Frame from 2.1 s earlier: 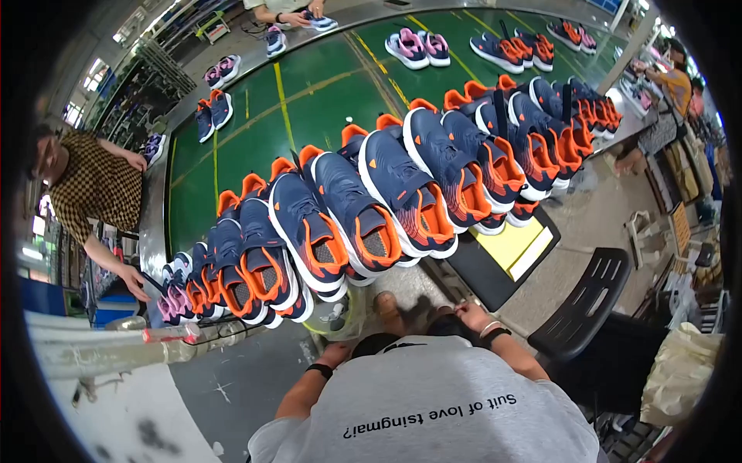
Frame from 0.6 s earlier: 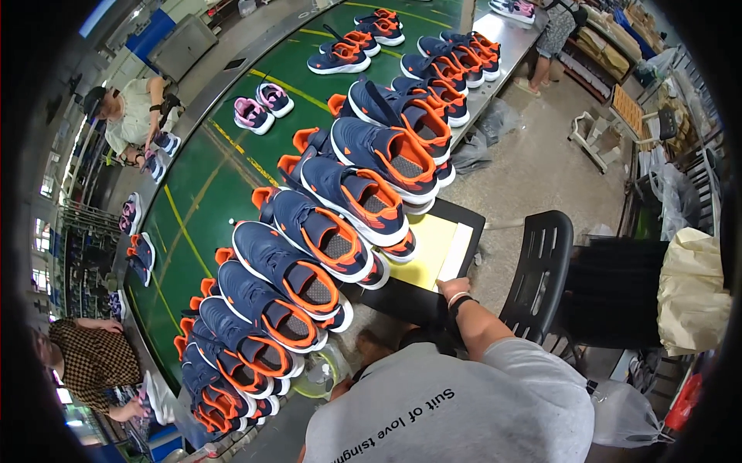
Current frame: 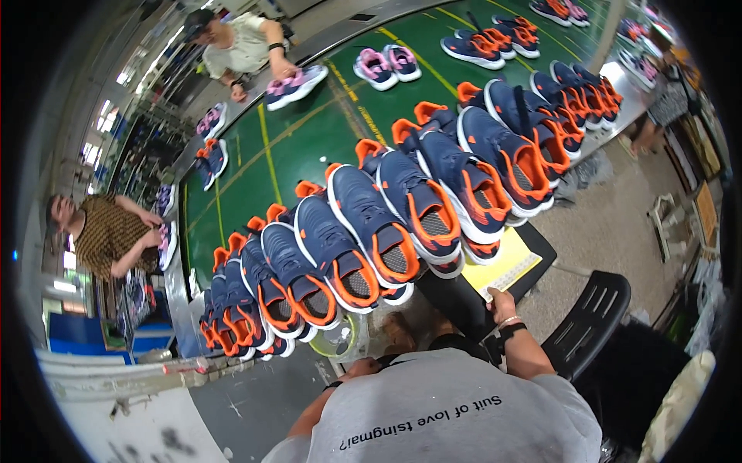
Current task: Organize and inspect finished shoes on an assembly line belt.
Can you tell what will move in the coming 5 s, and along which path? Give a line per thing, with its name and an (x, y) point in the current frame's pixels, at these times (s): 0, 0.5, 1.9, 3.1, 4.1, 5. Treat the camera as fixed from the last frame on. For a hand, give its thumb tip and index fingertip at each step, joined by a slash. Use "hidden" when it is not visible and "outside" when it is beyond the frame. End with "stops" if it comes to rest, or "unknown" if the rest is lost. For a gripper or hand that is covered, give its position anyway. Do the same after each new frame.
yellow-backed label sheet: (501, 266) (554, 259) (426, 390) (406, 360) (368, 358) (348, 363)
left hand: (380, 366)/(377, 367) (398, 348)/(395, 347) (386, 371)/(391, 358) (378, 337)/(382, 329) (376, 334)/(377, 330) (356, 339)/(358, 337)
right hand: (489, 287)/(490, 289) (529, 274)/(530, 267) (455, 394)/(450, 378) (433, 342)/(433, 320) (391, 349)/(382, 336) (366, 347)/(364, 335)

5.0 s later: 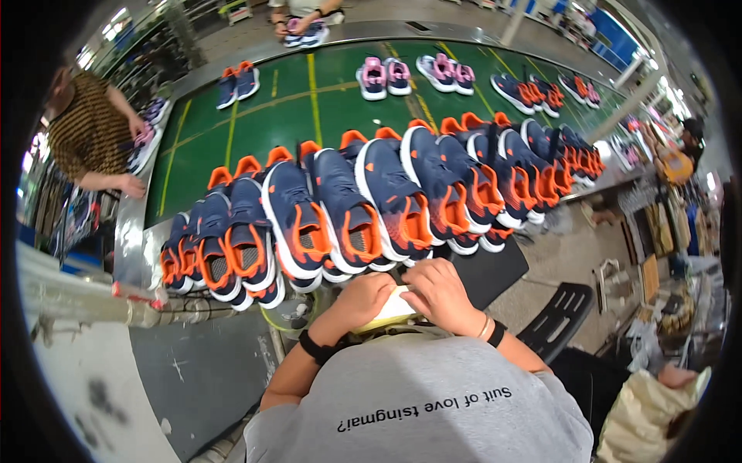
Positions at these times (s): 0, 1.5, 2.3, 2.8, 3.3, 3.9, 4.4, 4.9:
yellow-backed label sheet: (388, 310) (411, 311) (417, 308) (415, 312) (419, 304) (423, 333) (431, 333) (465, 306)
small white sticker: hidden hidden hidden hidden hidden hidden (495, 313) (545, 249)
left hand: (394, 289)/(392, 289) (414, 290)/(412, 291) (418, 286)/(415, 288) (417, 291)/(415, 291) (414, 286)/(411, 287) (406, 309)/(404, 309) (409, 314)/(411, 311) (445, 293)/(446, 290)
right hand: (411, 294)/(413, 281) (436, 301)/(435, 292) (441, 292)/(442, 282) (433, 303)/(435, 294) (435, 302)/(435, 291) (458, 326)/(461, 324) (498, 316)/(493, 315) (548, 251)/(549, 251)

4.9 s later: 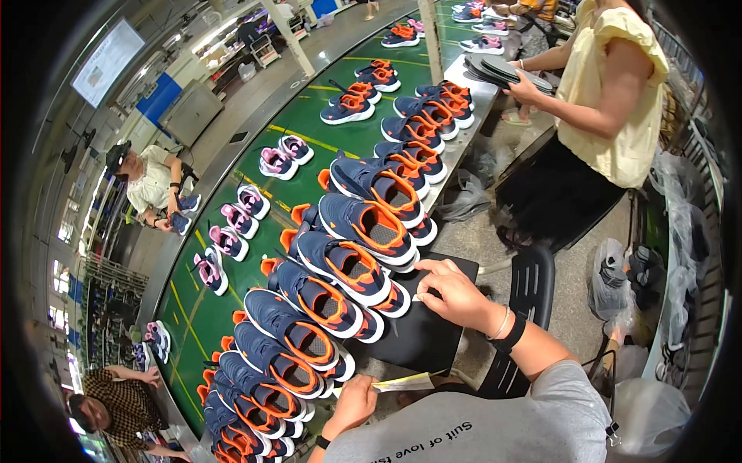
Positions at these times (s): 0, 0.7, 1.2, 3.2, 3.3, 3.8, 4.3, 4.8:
yellow-backed label sheet: (402, 383) (403, 370) (391, 378) (370, 391) (369, 391) (357, 377) (367, 369) (365, 385)
navy and orange sneaker: (366, 229) (356, 231) (343, 320) (324, 345) (324, 341) (319, 303) (317, 282) (360, 203)
left hand: (372, 390)/(374, 384) (373, 357)/(381, 351) (373, 368)/(372, 331) (346, 385)/(341, 360) (347, 385)/(342, 359) (336, 365)/(338, 338) (355, 370)/(342, 331) (357, 383)/(351, 361)
right hand: (423, 297)/(425, 293) (399, 254)/(403, 251) (419, 356)/(417, 350) (346, 357)/(328, 338) (349, 359)/(332, 342) (355, 367)/(355, 347) (362, 316)/(355, 294) (380, 219)/(387, 207)

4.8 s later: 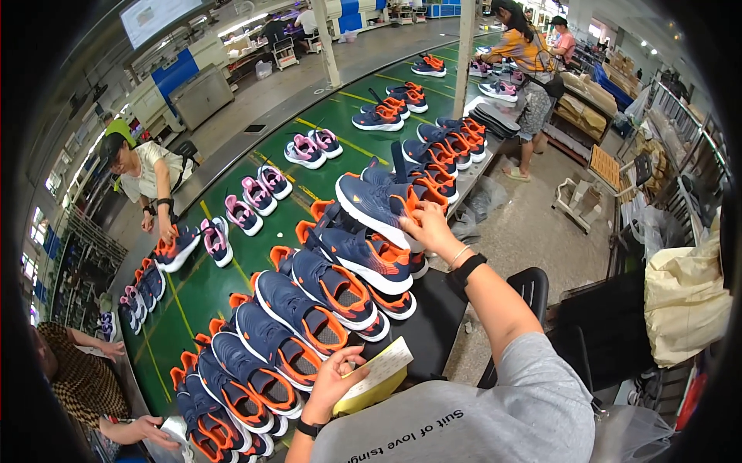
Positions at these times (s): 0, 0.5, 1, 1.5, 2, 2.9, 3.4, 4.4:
yellow-backed label sheet: (374, 375) (367, 389) (378, 385) (381, 372) (390, 368) (391, 359) (403, 364) (385, 381)
navy and orange sneaker: (380, 208) (391, 205) (482, 235) (429, 321) (419, 328) stops
navy and orange sneaker: (408, 185) (411, 189) (511, 211) (444, 291) (438, 305) stops
left hand: (368, 372)/(363, 350) (361, 390)/(355, 373) (367, 383)/(368, 376) (364, 366)/(368, 362) (383, 361)/(384, 358) (390, 370)/(383, 349) (386, 364)/(384, 360) (389, 363)/(391, 353)
right hand: (405, 222)/(411, 214) (421, 209)/(429, 202) (509, 230)/(512, 228) (452, 309)/(453, 308) (412, 341)/(408, 331) (415, 341)/(415, 341) (418, 346)/(419, 346) (406, 359)/(395, 350)

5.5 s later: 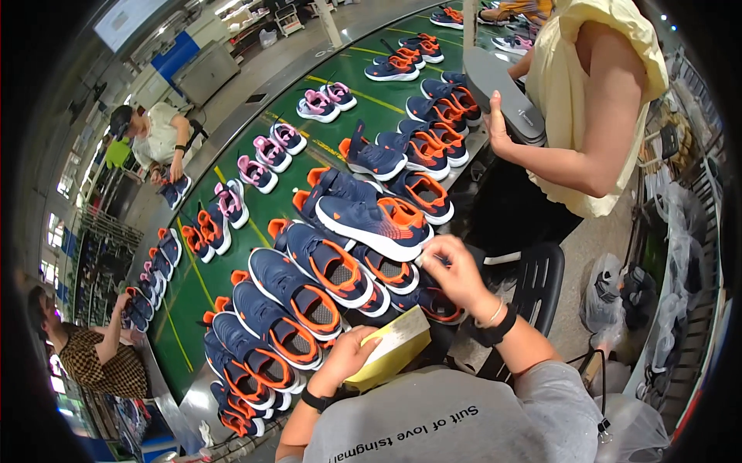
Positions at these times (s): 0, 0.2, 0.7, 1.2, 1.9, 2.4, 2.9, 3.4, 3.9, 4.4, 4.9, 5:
yellow-backed label sheet: (391, 347) (397, 340) (407, 333) (408, 328) (365, 368) (308, 450) (279, 430) (276, 431) (272, 434) stops
pair of navy and orange sneakers: hidden hidden hidden hidden (234, 399) (234, 399) (234, 399) (229, 392) (231, 390) (238, 383) stops
small white sticker: (421, 259) (457, 209) (441, 202) (419, 208) (329, 338) (274, 413) (254, 409) (240, 400) hidden hidden hidden hidden
left hand: (380, 339)/(380, 334) (385, 341)/(383, 337) (388, 340)/(386, 337) (385, 337)/(386, 333) (354, 380)/(355, 370) (277, 435)/(261, 425) (261, 418)/(251, 409) (263, 424)/(247, 414) (259, 423)/(236, 413) (264, 421)/(240, 408) stops
right hand: (426, 262)/(428, 259) (457, 211)/(457, 211) (441, 201)/(439, 199) (420, 206)/(417, 202) (362, 255)/(365, 254) (274, 412)/(275, 409) (256, 412)/(256, 407) (240, 401)/(242, 397) (240, 403)/(240, 401) (249, 402)/(249, 398) (254, 402)/(257, 395) (255, 402)/(257, 395)

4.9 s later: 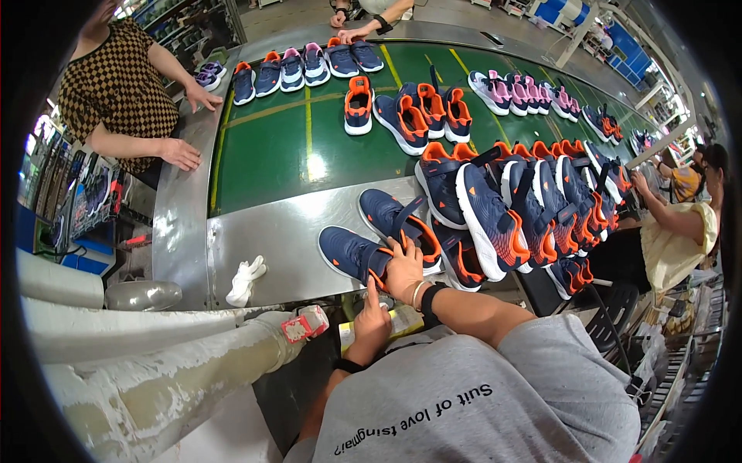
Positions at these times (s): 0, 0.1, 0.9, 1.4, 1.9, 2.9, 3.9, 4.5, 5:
yellow-backed label sheet: (392, 324) (392, 325) (390, 323) (382, 323) (393, 306) (364, 191) (364, 231) (375, 317) (390, 323)
pair of navy and orange sneakers: (378, 243) (378, 243) (380, 242) (347, 213) (234, 144) stops
pair of navy and orange sneakers: (380, 115) (380, 115) (380, 115) (380, 115) (380, 115) (380, 118) (323, 142) (323, 232) (299, 243)
pair of navy and orange sneakers: (442, 111) (442, 111) (442, 111) (442, 111) (442, 111) (438, 121) (378, 106) (374, 182) (370, 204)
left hand: (385, 311)/(367, 278) (385, 311)/(368, 279) (377, 308)/(362, 276) (372, 311)/(360, 282) (373, 295)/(369, 279) (358, 142)/(356, 135) (322, 175)/(316, 166) (355, 279)/(339, 270) (369, 299)/(365, 297)
right hand: (386, 274)/(391, 268) (386, 275)/(391, 268) (404, 261)/(418, 253) (362, 228)/(377, 225) (346, 136)/(344, 131) (420, 144)/(429, 143) (378, 141)/(381, 133) (372, 223)/(372, 211) (376, 272)/(367, 244)

